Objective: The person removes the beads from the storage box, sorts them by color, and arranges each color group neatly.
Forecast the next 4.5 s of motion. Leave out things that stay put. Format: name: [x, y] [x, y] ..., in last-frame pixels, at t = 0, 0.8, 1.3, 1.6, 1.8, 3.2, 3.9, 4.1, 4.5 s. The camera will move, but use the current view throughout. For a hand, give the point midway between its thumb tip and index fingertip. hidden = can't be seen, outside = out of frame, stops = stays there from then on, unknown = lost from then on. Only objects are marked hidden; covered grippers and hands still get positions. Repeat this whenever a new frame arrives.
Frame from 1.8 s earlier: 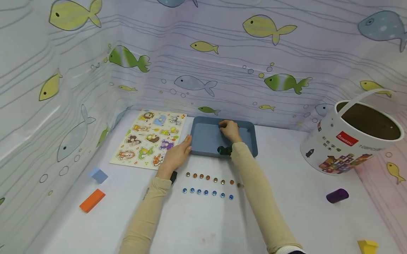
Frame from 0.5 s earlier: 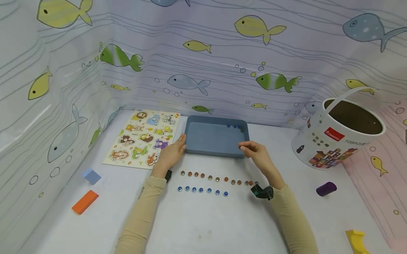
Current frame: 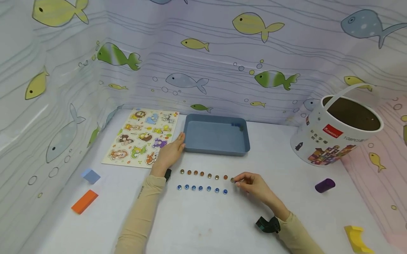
blue glass bead: [233, 181] [233, 193] stops
blue glass bead: hidden hidden hidden hidden hidden [224, 118] [247, 130] [249, 136] [244, 165]
right hand: [231, 184] [237, 174] [230, 130] [224, 123] [224, 121] [221, 118] [244, 131] [246, 138] [241, 167]

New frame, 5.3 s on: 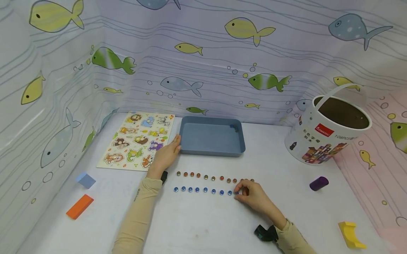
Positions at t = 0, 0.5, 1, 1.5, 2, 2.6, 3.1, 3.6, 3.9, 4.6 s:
amber glass bead: hidden hidden hidden hidden hidden hidden [217, 117] [239, 131] [254, 147] [261, 169]
right hand: [232, 196] [236, 173] [226, 130] [224, 123] [223, 124] [215, 128] [213, 115] [237, 131] [252, 145] [258, 170]

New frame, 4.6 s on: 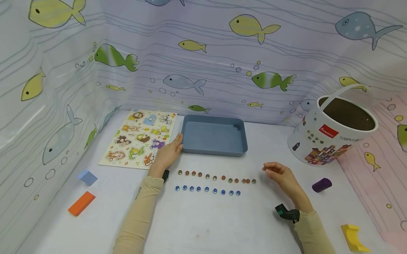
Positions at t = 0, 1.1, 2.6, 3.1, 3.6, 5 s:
amber glass bead: [264, 169] [260, 181] stops
right hand: [261, 170] [257, 176] [226, 127] [210, 128] [219, 124] [180, 144]

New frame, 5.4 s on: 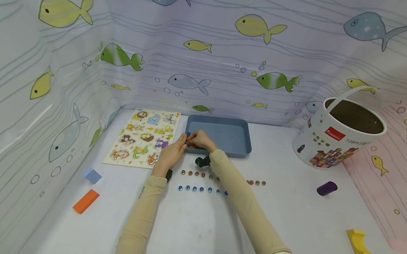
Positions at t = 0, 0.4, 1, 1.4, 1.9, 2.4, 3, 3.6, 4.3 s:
blue glass bead: [189, 134] [193, 133] [228, 145] [247, 175] [250, 194] stops
right hand: [183, 143] [189, 135] [224, 147] [242, 178] [246, 199] [246, 188] [228, 132] [195, 125] [184, 138]

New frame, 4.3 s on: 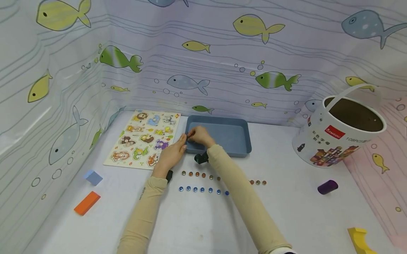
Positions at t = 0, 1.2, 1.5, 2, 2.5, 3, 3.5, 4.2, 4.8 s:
amber glass bead: [189, 135] [225, 132] [243, 143] [267, 165] [271, 182] [271, 188] stops
right hand: [184, 139] [222, 132] [240, 143] [265, 167] [270, 185] [269, 169] [238, 131] [197, 121] [186, 128]

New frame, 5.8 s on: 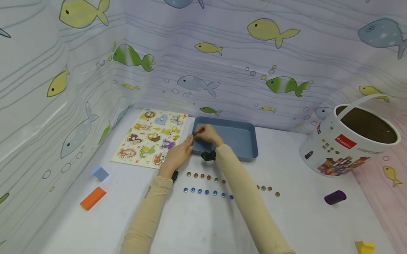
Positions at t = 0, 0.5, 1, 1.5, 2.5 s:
blue glass bead: [193, 134] [212, 126] [237, 134] [256, 157] [261, 199]
right hand: [191, 135] [209, 126] [233, 134] [253, 157] [258, 201]

